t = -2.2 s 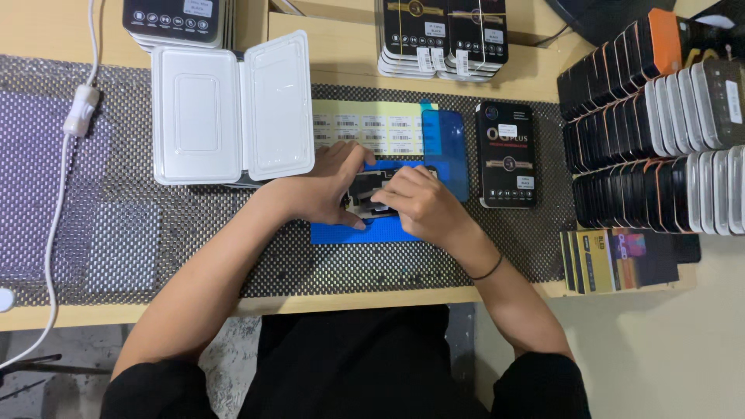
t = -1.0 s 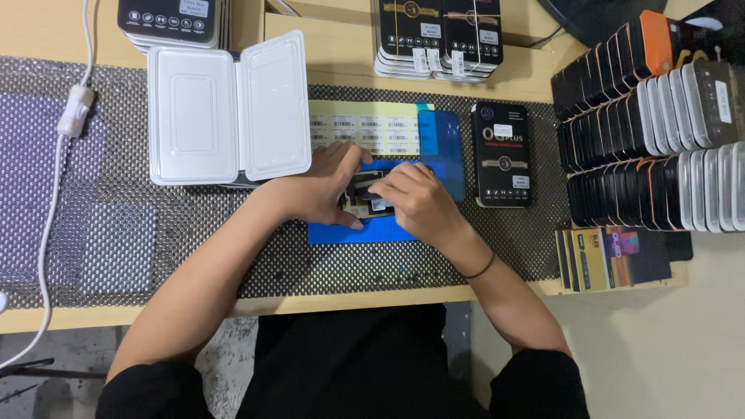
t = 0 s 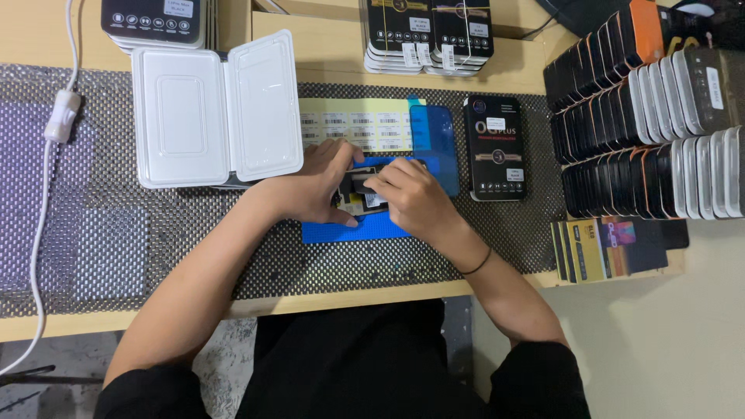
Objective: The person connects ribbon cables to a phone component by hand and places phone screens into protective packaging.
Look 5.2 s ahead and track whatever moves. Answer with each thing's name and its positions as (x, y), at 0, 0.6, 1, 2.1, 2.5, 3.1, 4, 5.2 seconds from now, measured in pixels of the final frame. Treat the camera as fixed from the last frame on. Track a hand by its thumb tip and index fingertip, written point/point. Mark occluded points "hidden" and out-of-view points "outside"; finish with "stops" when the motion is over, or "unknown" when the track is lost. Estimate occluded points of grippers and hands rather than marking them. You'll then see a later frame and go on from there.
phone screen assembly: (375, 190) (375, 188) (376, 188) (378, 187) (382, 184) (390, 180) (379, 144) (365, 147)
black squeegee with pale edge: (363, 183) (365, 177) (363, 180) (415, 160) (442, 130) (442, 141) (442, 158) (442, 158)
left hand: (353, 229)/(355, 168) (352, 227)/(354, 168) (351, 229)/(355, 167) (353, 226)/(354, 168) (352, 211)/(359, 162) (353, 200)/(370, 155) (369, 148)/(377, 146) (382, 172)/(356, 139)
right hand: (392, 179)/(371, 189) (394, 175)/(372, 183) (388, 178)/(367, 188) (422, 158)/(408, 161) (450, 135)/(450, 109) (407, 184)/(404, 152) (389, 184)/(388, 159) (404, 178)/(392, 180)

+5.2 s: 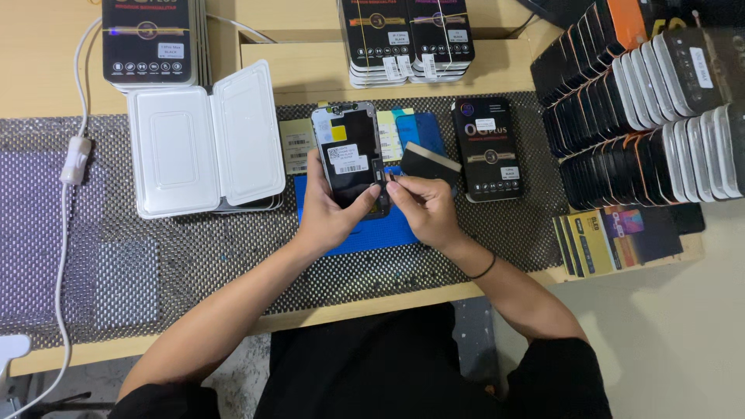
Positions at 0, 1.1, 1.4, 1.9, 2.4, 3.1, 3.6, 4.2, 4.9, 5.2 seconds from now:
left hand: (369, 184)/(342, 154) (369, 192)/(349, 155) (365, 187)/(347, 153) (363, 183)/(347, 151) (357, 182)/(348, 155) (343, 156)/(340, 147) (323, 155)/(340, 149) (334, 154)/(335, 175) (355, 176)/(354, 136) (356, 176)/(354, 122)
right hand: (394, 187)/(383, 189) (386, 192)/(386, 182) (386, 192)/(385, 182) (390, 187)/(385, 180) (390, 187)/(386, 178) (369, 204)/(370, 176) (371, 205)/(369, 179) (367, 211)/(367, 186) (377, 203)/(388, 163) (377, 198)/(380, 154)

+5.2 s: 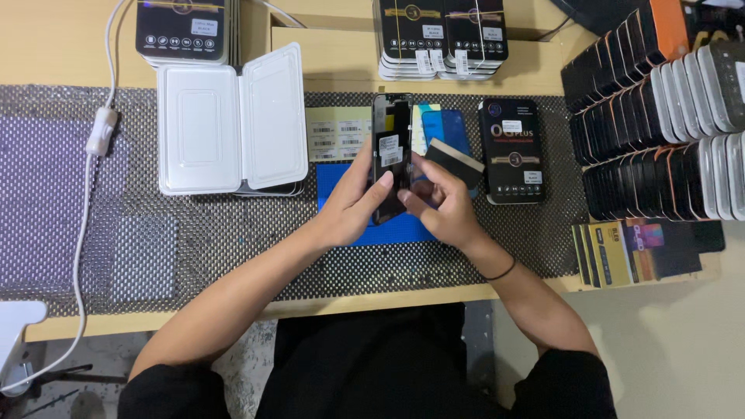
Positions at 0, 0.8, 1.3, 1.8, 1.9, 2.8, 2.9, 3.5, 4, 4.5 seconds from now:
phone screen assembly: (391, 157) (432, 151) (446, 144) (451, 144) (444, 148) (399, 190) (400, 183) (390, 189) stops
hinged OG Plus case with white lining: (236, 123) (236, 123) (261, 138) (358, 184) (360, 182) (348, 182) (350, 183) stops
left hand: (388, 169)/(389, 115) (390, 180)/(343, 85) (320, 189)/(305, 143) (434, 246)/(418, 203) (440, 251)/(424, 207) (362, 178)/(362, 164) (351, 171)/(359, 162) (361, 177)/(364, 163) (358, 177)/(363, 164) (390, 214)/(380, 168)
right hand: (400, 194)/(408, 150) (439, 201)/(411, 162) (458, 174)/(448, 157) (449, 168)/(444, 158) (445, 170)/(437, 161) (410, 198)/(406, 198) (411, 196)/(406, 190) (403, 205)/(400, 192) (402, 203)/(400, 192) (404, 203)/(412, 187)

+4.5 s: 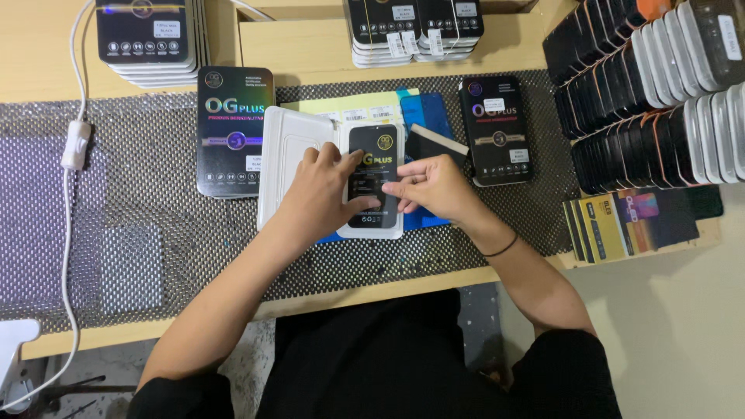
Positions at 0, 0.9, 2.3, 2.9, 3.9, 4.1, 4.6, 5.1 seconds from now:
left hand: (373, 202)/(358, 156) (371, 204)/(357, 160) (367, 193)/(356, 152) (379, 177)/(349, 138) (379, 171)/(355, 133) (379, 167)/(350, 128) (322, 143)/(277, 112) (316, 145)/(270, 121)
right hand: (386, 189)/(395, 172) (389, 162)/(383, 138) (383, 200)/(388, 142) (385, 192)/(383, 143) (380, 165)/(378, 131) (382, 169)/(379, 130) (422, 143)/(446, 120) (425, 141)/(444, 128)

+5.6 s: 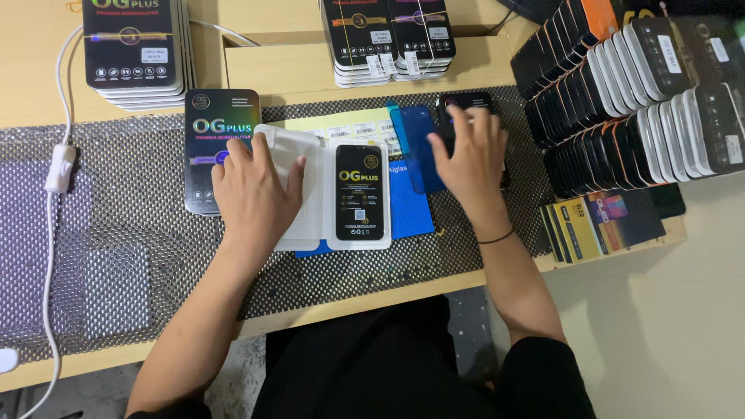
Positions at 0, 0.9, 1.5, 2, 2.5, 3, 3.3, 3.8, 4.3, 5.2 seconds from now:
phone screen assembly: (359, 192) (359, 192) (359, 192) (407, 182) (406, 182) (409, 182) (398, 183) (398, 183) hidden hidden
hinged OG Plus case with white lining: (322, 190) (322, 190) (326, 188) (377, 190) (373, 191) (373, 191) (367, 191) (362, 183) (396, 180) (395, 180)
translucent blue adhesive film: (419, 149) (370, 181) (361, 179) (347, 192) (343, 194) (349, 196) (337, 194) (340, 188) hidden hidden
left hand: (303, 166)/(259, 140) (298, 160)/(257, 138) (263, 163)/(263, 134) (314, 175)/(314, 158) (325, 186)/(314, 157) (332, 191)/(314, 155) (321, 191)/(307, 149) (322, 170)/(306, 141) (389, 235)/(393, 187) (392, 233)/(395, 189)
right hand: (432, 138)/(449, 110) (394, 184)/(385, 164) (385, 185)/(379, 165) (374, 194)/(366, 176) (364, 196)/(354, 182) (403, 158)/(405, 142) (415, 152)/(420, 139) (416, 152)/(412, 140) (427, 138)/(424, 116) (412, 162)/(407, 133)

